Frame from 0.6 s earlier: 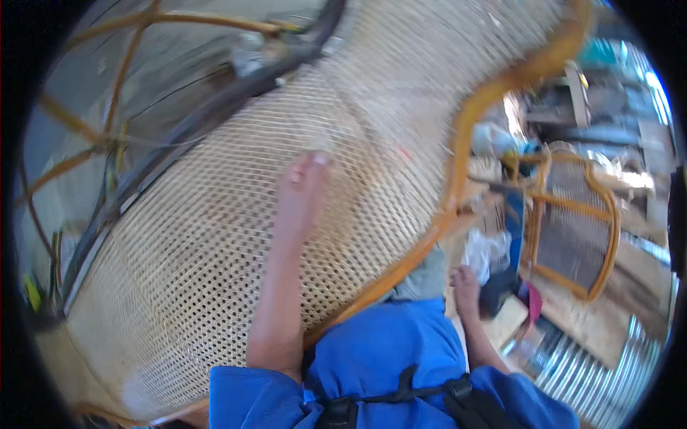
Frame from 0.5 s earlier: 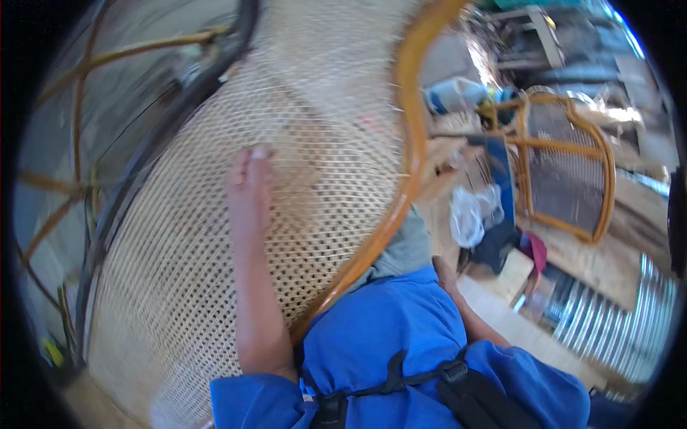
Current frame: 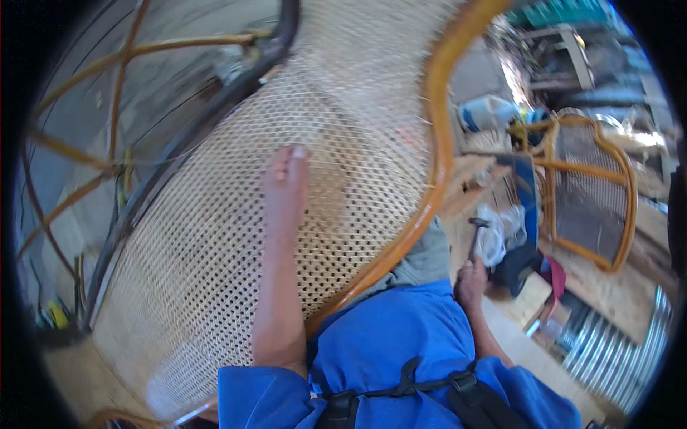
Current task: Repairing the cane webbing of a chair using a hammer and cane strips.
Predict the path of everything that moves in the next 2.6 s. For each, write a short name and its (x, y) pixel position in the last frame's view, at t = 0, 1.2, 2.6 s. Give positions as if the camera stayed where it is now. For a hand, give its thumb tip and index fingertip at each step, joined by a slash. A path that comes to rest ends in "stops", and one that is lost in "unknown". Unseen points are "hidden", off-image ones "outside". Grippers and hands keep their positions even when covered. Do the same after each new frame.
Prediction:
metal hammer with blue-black grip: (472, 250) (348, 89) (360, 104)
left hand: (303, 151)/(307, 156) (315, 154)/(321, 154) (308, 146)/(312, 146)
right hand: (467, 263)/(467, 256) (336, 101)/(351, 93) (352, 114)/(366, 119)

